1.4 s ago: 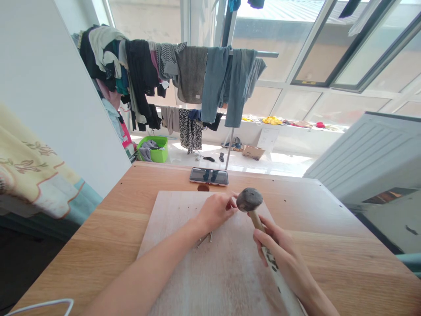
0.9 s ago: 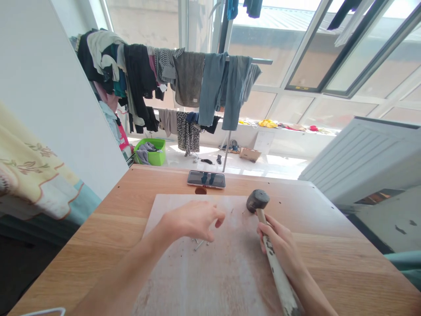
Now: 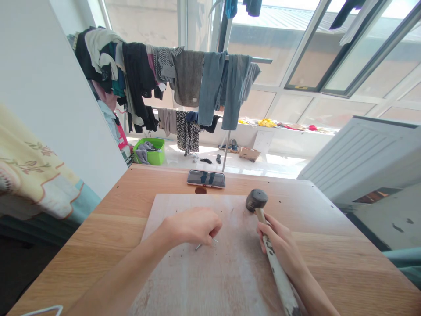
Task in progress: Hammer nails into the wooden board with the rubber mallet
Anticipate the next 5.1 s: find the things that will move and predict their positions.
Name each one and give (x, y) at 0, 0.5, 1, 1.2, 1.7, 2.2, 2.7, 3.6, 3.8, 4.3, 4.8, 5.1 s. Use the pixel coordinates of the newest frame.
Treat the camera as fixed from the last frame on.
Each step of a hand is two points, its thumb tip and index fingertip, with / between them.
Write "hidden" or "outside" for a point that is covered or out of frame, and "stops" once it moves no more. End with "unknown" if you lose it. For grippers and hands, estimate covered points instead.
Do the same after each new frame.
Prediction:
rubber mallet: (264, 230) (264, 229) (264, 230) (265, 230) (272, 233) (249, 234) (246, 234) (249, 234) (252, 233) (251, 232) (245, 232) (239, 234)
steel nail: (215, 241) (222, 223) (230, 232) (221, 204) (222, 209) stops
steel nail: hidden hidden hidden (219, 244) (219, 244) (219, 244) (219, 244) (219, 244) (219, 237) (221, 218) (212, 206) (213, 206)
left hand: (205, 239)/(210, 240) (214, 225)/(229, 225) (227, 235)/(242, 236) (222, 207)/(225, 205) (222, 209)/(225, 210) (223, 211)/(224, 212) (224, 211)/(226, 212) (226, 223)/(223, 212) (226, 255)/(219, 239) (215, 228)/(223, 225) (212, 209)/(214, 208) (212, 210)/(214, 208)
right hand: (257, 221)/(260, 231) (257, 221)/(258, 228) (256, 221)/(257, 227) (257, 218)/(257, 223) (264, 215)/(257, 214) (242, 222)/(237, 224) (241, 225)/(234, 222) (243, 223)/(237, 218) (247, 223)/(241, 220) (246, 221)/(239, 214) (239, 223)/(235, 224) (233, 225)/(232, 238)

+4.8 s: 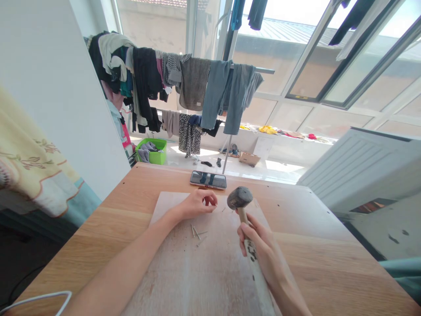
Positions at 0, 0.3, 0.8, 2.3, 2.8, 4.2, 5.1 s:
rubber mallet: (246, 229) (240, 230) (239, 230) (240, 230) (241, 230) (223, 234) (233, 230)
steel nail: hidden hidden hidden (208, 221) (205, 204) (204, 206) (210, 209)
left hand: (215, 208)/(216, 207) (214, 209)/(217, 207) (212, 211)/(218, 206) (203, 226)/(203, 222) (200, 209)/(202, 212) (206, 211)/(207, 208) (195, 225)/(200, 222)
right hand: (241, 221)/(237, 222) (235, 222)/(234, 234) (233, 222)/(226, 216) (235, 222)/(229, 224) (236, 222)/(230, 221) (220, 227)/(213, 230) (230, 221)/(224, 224)

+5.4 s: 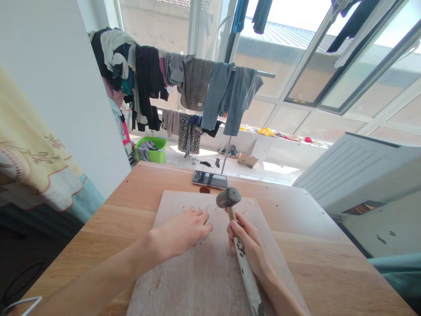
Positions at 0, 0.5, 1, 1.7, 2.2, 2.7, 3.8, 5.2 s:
rubber mallet: (235, 229) (235, 228) (235, 228) (233, 227) (216, 226) (214, 228) (217, 225) (219, 222)
steel nail: hidden (200, 236) (198, 204) (200, 205) (198, 205) stops
steel nail: (198, 231) (198, 231) (198, 231) (198, 231) (198, 231) (198, 231) (192, 201) (190, 208)
left hand: (196, 233)/(203, 235) (196, 229)/(200, 233) (197, 205)/(200, 206) (199, 207)/(202, 205) (199, 208)/(203, 201) (196, 209)/(199, 202) (192, 200)/(193, 197) (191, 209)/(194, 203)
right hand: (231, 220)/(224, 212) (231, 220)/(225, 219) (231, 220)/(225, 217) (227, 219)/(225, 226) (211, 219)/(206, 214) (209, 219)/(203, 216) (213, 216)/(208, 211) (215, 215)/(209, 213)

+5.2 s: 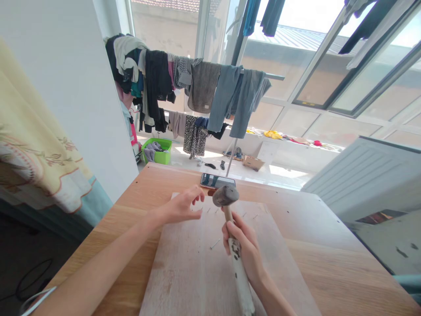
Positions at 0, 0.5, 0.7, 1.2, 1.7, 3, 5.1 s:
rubber mallet: (231, 228) (235, 231) (234, 232) (233, 231) (232, 227) (212, 236) (285, 280)
steel nail: (214, 245) (211, 251) (203, 240) (192, 209) (192, 207) (193, 208) (275, 215)
left hand: (201, 213)/(204, 206) (207, 252)/(208, 250) (198, 241)/(199, 241) (190, 209)/(193, 208) (190, 208)/(194, 208) (192, 212)/(197, 200) (277, 296)/(278, 279)
right hand: (227, 220)/(220, 218) (232, 221)/(225, 216) (230, 222)/(223, 217) (230, 222)/(225, 227) (229, 219)/(224, 223) (206, 230)/(201, 227) outside

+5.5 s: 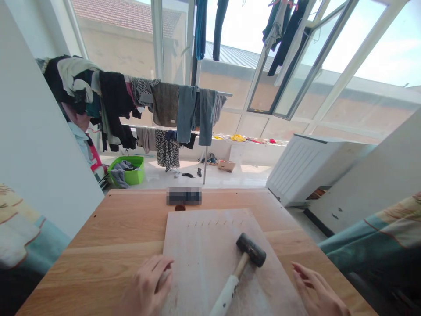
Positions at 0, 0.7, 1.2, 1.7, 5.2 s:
left hand: (171, 268)/(176, 262) (188, 226)/(188, 227) (193, 226)/(195, 225) (198, 223)/(199, 223) (160, 284)/(163, 272)

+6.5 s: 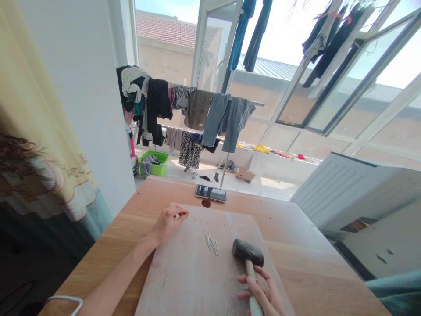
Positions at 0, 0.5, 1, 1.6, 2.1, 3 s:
rubber mallet: (251, 276) hidden hidden (266, 264) (266, 264) (269, 251)
steel nail: (183, 214) (224, 214) (237, 218) (244, 225) (242, 227) (242, 228)
left hand: (187, 215)/(190, 216) (227, 216)/(230, 216) (238, 219)/(241, 219) (245, 227)/(248, 228) (244, 229)/(246, 229) (241, 228)/(246, 229)

